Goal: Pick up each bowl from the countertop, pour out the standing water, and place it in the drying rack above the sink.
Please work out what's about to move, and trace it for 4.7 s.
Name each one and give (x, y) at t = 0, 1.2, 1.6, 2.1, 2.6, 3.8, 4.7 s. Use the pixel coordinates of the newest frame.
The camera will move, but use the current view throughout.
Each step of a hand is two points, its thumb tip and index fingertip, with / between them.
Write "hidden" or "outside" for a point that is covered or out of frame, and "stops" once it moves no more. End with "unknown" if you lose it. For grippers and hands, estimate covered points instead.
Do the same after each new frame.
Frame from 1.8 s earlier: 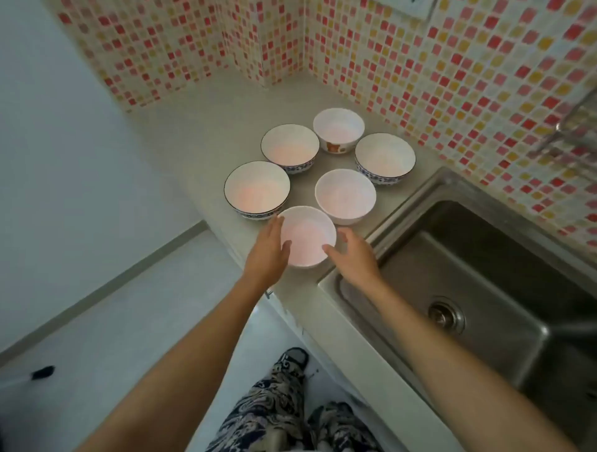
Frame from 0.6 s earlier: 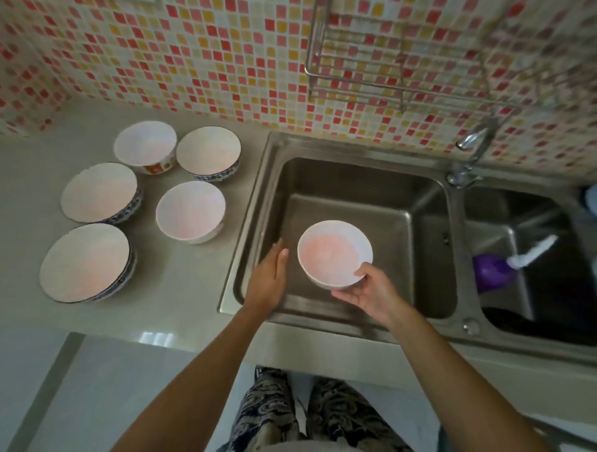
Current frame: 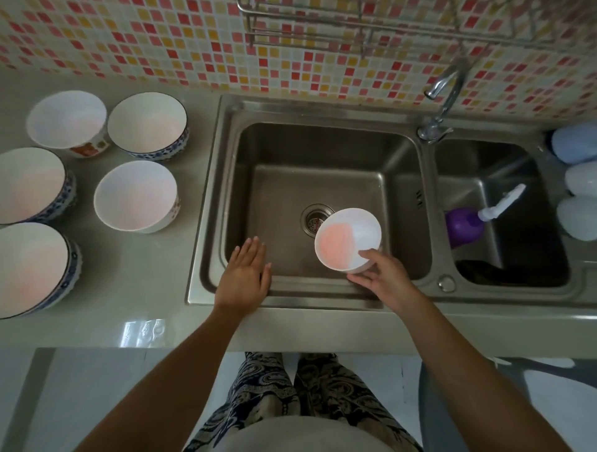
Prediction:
white bowl with cartoon bear print: (348, 240) (351, 226) (361, 222) (357, 204) (384, 151) outside outside
left hand: (269, 263)/(262, 242) (271, 260)/(259, 240) (271, 260)/(259, 239) (275, 260)/(261, 234) (318, 115)/(324, 53) (355, 45)/outside (363, 47)/outside
right hand: (357, 255)/(359, 247) (341, 257)/(366, 220) (344, 251)/(376, 220) (363, 217)/(368, 213) (414, 166)/(405, 162) outside (410, 14)/outside

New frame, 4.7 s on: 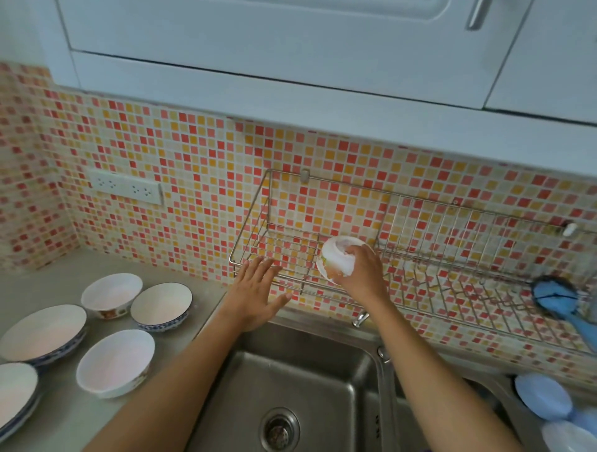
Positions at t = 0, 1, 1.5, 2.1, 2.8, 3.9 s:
white bowl with cartoon bear print: (343, 259) (357, 260) stops
white bowl with cartoon bear print: (116, 363) (116, 363) (116, 363) (128, 369) (241, 429) (285, 448)
left hand: (289, 292)/(279, 260) (254, 302)/(245, 266) (110, 344)/(97, 325) (96, 355)/(103, 355) (205, 398)/(208, 376) outside/(197, 429)
right hand: (333, 275)/(348, 248) (300, 283)/(330, 254) (142, 359)/(171, 346) (146, 385)/(156, 376) (244, 451)/(254, 447) outside

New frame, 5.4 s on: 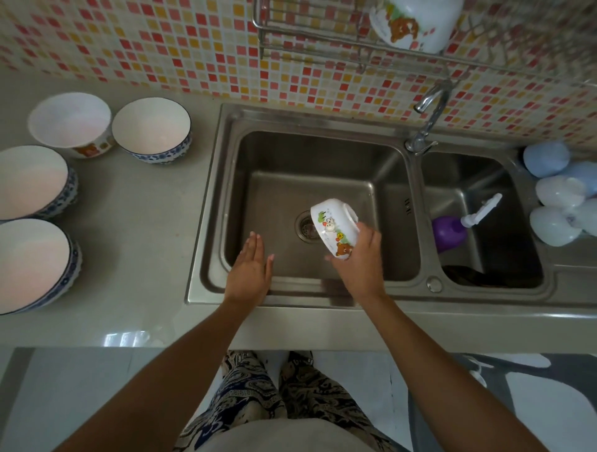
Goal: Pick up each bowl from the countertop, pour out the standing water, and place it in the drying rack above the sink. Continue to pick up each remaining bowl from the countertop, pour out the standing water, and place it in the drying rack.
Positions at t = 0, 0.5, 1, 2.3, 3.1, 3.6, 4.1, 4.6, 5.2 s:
white bowl with cartoon bear print: (336, 228) (343, 172) (359, 75) outside outside stops
left hand: (272, 255)/(259, 234) (279, 122)/(271, 76) (286, 56)/(281, 1) (292, 60)/outside (363, 18)/outside (352, 12)/outside (344, 30)/outside (127, 79)/(100, 36) (10, 108)/outside
right hand: (325, 256)/(355, 224) (371, 169)/(361, 180) (404, 80)/(379, 83) (332, 35)/outside (399, 8)/outside (408, 34)/outside (409, 24)/outside (205, 96)/(206, 61) (80, 124)/(91, 95)

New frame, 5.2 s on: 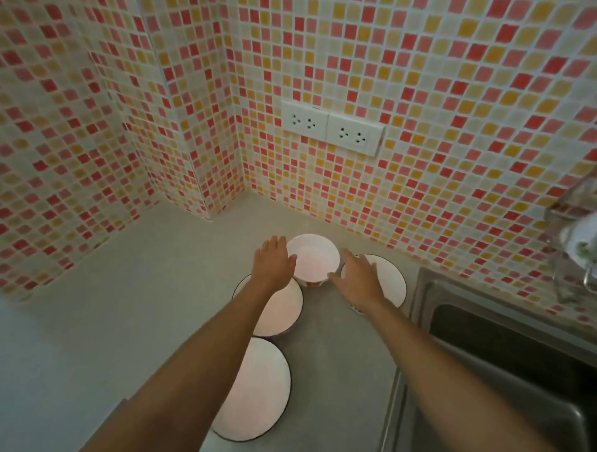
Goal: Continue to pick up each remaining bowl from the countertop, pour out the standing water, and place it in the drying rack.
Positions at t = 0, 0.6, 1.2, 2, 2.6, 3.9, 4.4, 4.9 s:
white bowl with bear and lettering: (312, 259) (312, 256) (364, 254) outside outside outside outside outside
left hand: (293, 252)/(281, 236) (286, 252)/(285, 243) (329, 232)/(334, 223) outside/(449, 437) outside outside (561, 425)/(558, 378) outside
right hand: (329, 273)/(341, 250) (335, 258)/(339, 245) (384, 266)/(387, 254) outside outside outside outside outside

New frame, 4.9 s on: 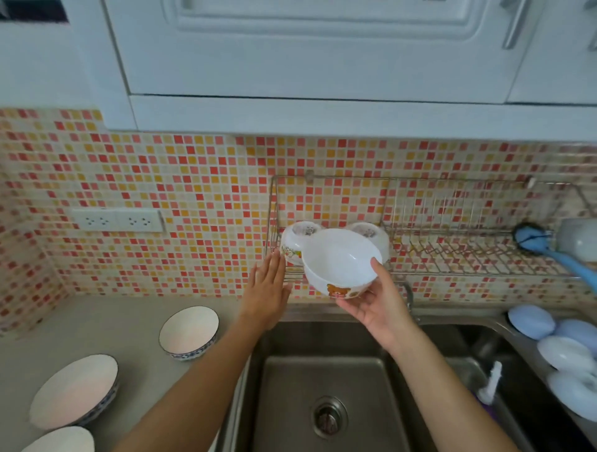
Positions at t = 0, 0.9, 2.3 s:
white bowl with bear and lettering: (341, 263) (301, 231) (306, 231)
left hand: (293, 281)/(282, 253) (289, 281)/(281, 254) (322, 257)/(310, 230)
right hand: (365, 262)/(355, 269) (309, 257)/(312, 219) (353, 252)/(367, 233)

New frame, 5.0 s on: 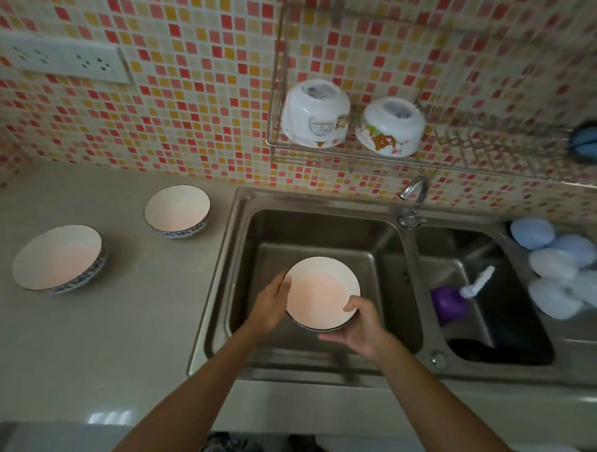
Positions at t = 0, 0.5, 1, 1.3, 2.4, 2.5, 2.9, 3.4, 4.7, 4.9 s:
blue-patterned bowl with dark rim: (322, 294) (363, 302) (362, 298) (363, 294) (367, 293) (368, 294) (393, 270) (464, 161) (404, 110) (395, 118)
left hand: (290, 278)/(296, 270) (287, 328)/(275, 310) (287, 327)/(269, 308) (285, 328)/(270, 310) (286, 333)/(273, 311) (288, 334)/(275, 309) (312, 270)/(306, 241) (370, 160)/(358, 124) (366, 159)/(352, 126) (363, 162)/(351, 127)
right hand: (342, 309)/(327, 298) (376, 317)/(370, 311) (364, 306)/(378, 299) (358, 304)/(378, 291) (362, 304)/(386, 295) (372, 301)/(383, 300) (409, 283)/(404, 277) (494, 178)/(476, 169) (401, 148)/(417, 87) (400, 153)/(407, 96)

